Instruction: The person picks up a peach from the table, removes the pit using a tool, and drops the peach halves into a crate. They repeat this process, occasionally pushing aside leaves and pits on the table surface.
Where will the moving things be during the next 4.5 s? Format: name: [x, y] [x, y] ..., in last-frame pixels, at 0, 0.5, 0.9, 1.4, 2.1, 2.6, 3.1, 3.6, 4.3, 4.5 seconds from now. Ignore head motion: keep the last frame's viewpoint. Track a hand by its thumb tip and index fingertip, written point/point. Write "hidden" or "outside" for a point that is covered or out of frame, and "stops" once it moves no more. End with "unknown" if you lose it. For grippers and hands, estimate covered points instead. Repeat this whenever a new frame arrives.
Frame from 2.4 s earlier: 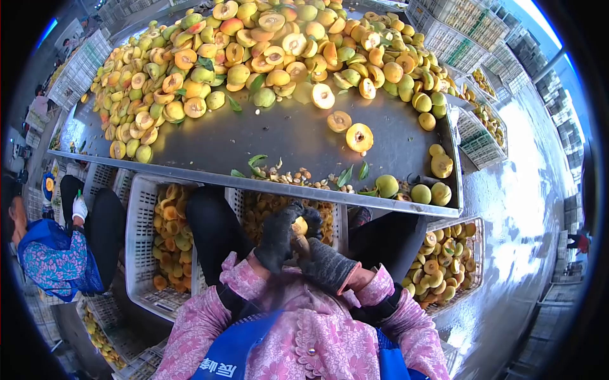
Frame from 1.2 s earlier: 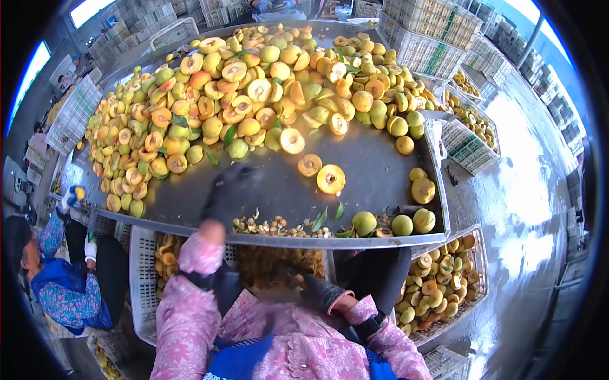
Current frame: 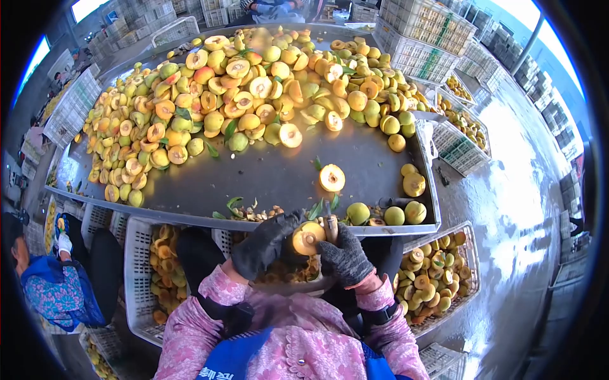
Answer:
wooden-handled pitting tool: [330, 224] [318, 248] [302, 254] [300, 254] [294, 265] [288, 265] [282, 270] [277, 274] hidden hidden
yellow peach half: [308, 238] [288, 240] [285, 245] [286, 246] [288, 252] [282, 251] [278, 256] [278, 260] hidden hidden
left hand: [301, 237]/[309, 223] [304, 254]/[304, 227] [299, 249]/[301, 226] [298, 248]/[298, 228] [292, 253]/[296, 242] [276, 237]/[287, 232] [275, 241]/[287, 243] [274, 245]/[287, 245] [150, 227]/[146, 218] [201, 189]/[196, 179]
right hand: [315, 246]/[320, 227] [313, 266]/[312, 251] [302, 275]/[303, 258] [298, 274]/[295, 244] [294, 285]/[291, 277] [288, 279]/[284, 275] [279, 286]/[278, 279] [278, 291]/[271, 284] [296, 293]/[294, 286] [296, 289]/[293, 277]

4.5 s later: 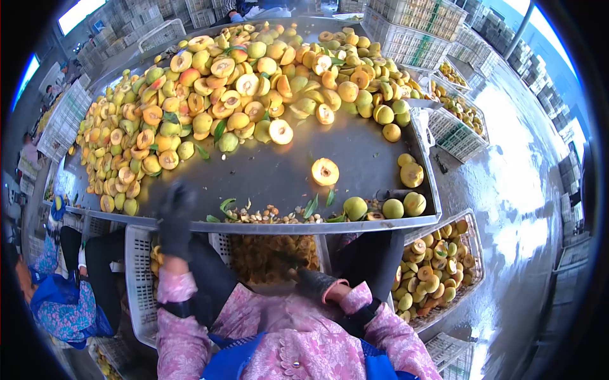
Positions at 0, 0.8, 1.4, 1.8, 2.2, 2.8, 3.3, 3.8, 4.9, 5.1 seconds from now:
wooden-handled pitting tool: hidden [319, 259] [304, 260] [300, 259] [296, 264] [291, 263] [286, 275] [283, 279] [282, 270] [292, 265]
yellow peach half: [324, 172] [296, 206] [288, 246] [291, 249] [292, 249] [284, 252] [285, 258] [285, 262] hidden hidden
left hand: [191, 194]/[186, 184] [307, 209]/[304, 190] [292, 241]/[296, 223] [288, 238]/[297, 228] [292, 250]/[288, 232] [277, 239]/[284, 233] [285, 247]/[291, 245] [273, 251]/[285, 244] [182, 210]/[182, 198] [258, 243]/[264, 231]
right hand: [296, 289]/[292, 276] [314, 277]/[312, 266] [301, 284]/[300, 264] [298, 285]/[291, 246] [290, 284]/[286, 265] [291, 273]/[289, 268] [284, 300]/[276, 289] [285, 301]/[274, 287] [284, 284]/[275, 268] [289, 283]/[282, 272]

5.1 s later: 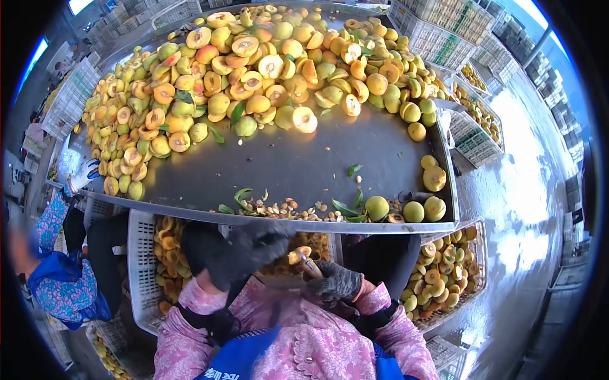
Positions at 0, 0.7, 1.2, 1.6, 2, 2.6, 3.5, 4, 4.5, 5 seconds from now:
wooden-handled pitting tool: [310, 266] [320, 260] [331, 255] [317, 240] [309, 247] [299, 257] [301, 271] [310, 225] [286, 58] [278, 73]
yellow peach half: [304, 120] [304, 120] [307, 141] [291, 223] [293, 239] [296, 241] [252, 250] hidden hidden hidden
bunch of peach halves: hidden hidden hidden hidden hidden hidden [250, 99] [250, 99] [257, 80] [262, 105]
left hand: [279, 243]/[286, 231] [293, 113]/[284, 108] [319, 141]/[320, 133] [292, 214]/[307, 200] [297, 238]/[297, 212] [297, 247]/[296, 226] [247, 244]/[248, 228] [172, 188]/[166, 174] [239, 41]/[234, 40] [254, 74]/[247, 77]
right hand: [307, 285]/[299, 273] [323, 279]/[312, 270] [328, 276]/[319, 256] [319, 268]/[312, 251] [313, 272]/[304, 242] [301, 275]/[294, 261] [303, 288]/[298, 282] [307, 237]/[304, 227] [293, 73]/[287, 56] [279, 87]/[278, 78]

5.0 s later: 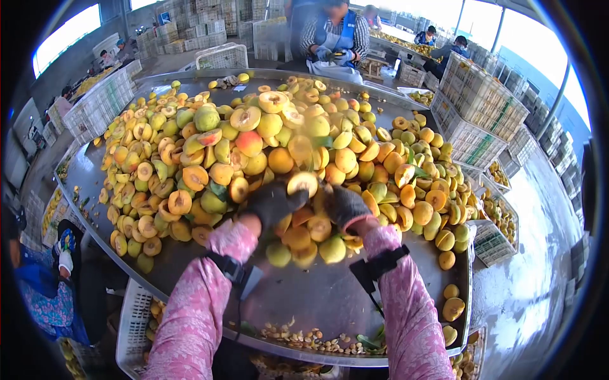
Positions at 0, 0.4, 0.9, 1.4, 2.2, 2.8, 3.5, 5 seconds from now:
wooden-handled pitting tool: [328, 190] [353, 207] [348, 154] [350, 199] [376, 309] [353, 366] [353, 377] outside
bunch of peach halves: [304, 226] [315, 266] [322, 242] [328, 266] [328, 287] stops
yellow peach half: hidden hidden hidden hidden [288, 311] outside outside outside
left hand: [305, 194]/[294, 190] [316, 214]/[308, 197] [337, 157]/[324, 129] [344, 221]/[337, 201] [304, 307]/[317, 285] outside/[337, 373] outside/[330, 379] outside
right hand: [326, 209]/[326, 195] [351, 228]/[349, 204] [345, 168]/[346, 152] [351, 213]/[351, 202] [356, 333]/[361, 312] outside/[333, 363] outside outside

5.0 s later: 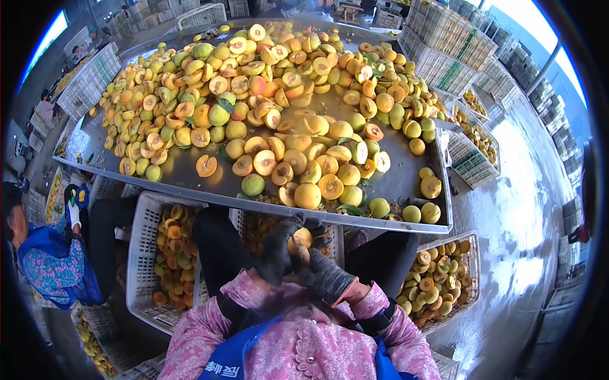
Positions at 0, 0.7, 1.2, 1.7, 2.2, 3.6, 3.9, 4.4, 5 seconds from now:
wooden-handled pitting tool: [302, 252] [313, 251] [311, 227] [309, 199] [304, 218] [297, 247] [296, 254] stops
yellow peach half: [301, 239] [226, 227] hidden hidden hidden hidden hidden hidden hidden
yellow peach half: [207, 165] [207, 165] [211, 165] [283, 215] [293, 236] [292, 235] [291, 240] stops
left hand: [305, 233]/[314, 221] [227, 214]/[231, 206] [208, 160]/[199, 156] [284, 206]/[290, 195] [299, 232]/[300, 209] [296, 231]/[304, 222] [295, 240]/[301, 230] [301, 243]/[303, 232] [292, 226]/[303, 230]
right hand: [299, 270]/[290, 250] [311, 270]/[307, 267] [311, 269]/[310, 261] [296, 221]/[302, 205] [299, 233]/[303, 217] [297, 266]/[295, 254] [296, 276]/[287, 267] [291, 274]/[289, 263] [295, 270]/[287, 270]

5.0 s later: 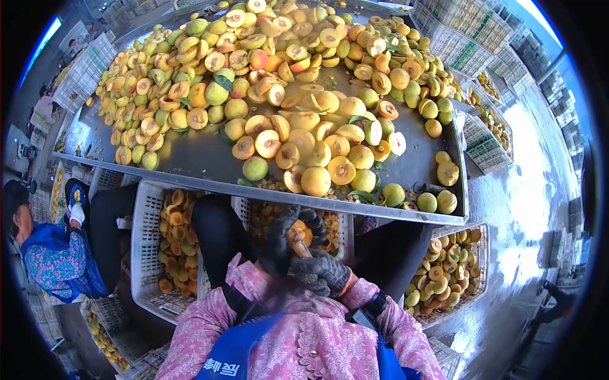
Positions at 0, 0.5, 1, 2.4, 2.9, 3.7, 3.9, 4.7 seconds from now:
wooden-handled pitting tool: [301, 249] [318, 248] [325, 248] [309, 235] [303, 241] [306, 254] [312, 248] [327, 239]
yellow peach half: [244, 147] [244, 147] [248, 149] [296, 228] [294, 231] [291, 230] [220, 223] hidden
left hand: [298, 216]/[310, 221] [184, 206]/[183, 203] [255, 146]/[245, 138] [289, 211]/[310, 206] [300, 223]/[310, 214] [295, 218]/[299, 205] [229, 215]/[225, 199] [264, 145]/[270, 138]
right hand: [301, 267]/[293, 266] [319, 266]/[320, 263] [325, 259]/[323, 251] [308, 262]/[299, 225] [304, 261]/[293, 240] [309, 271]/[297, 260] [320, 267]/[317, 263] [325, 255]/[324, 245]

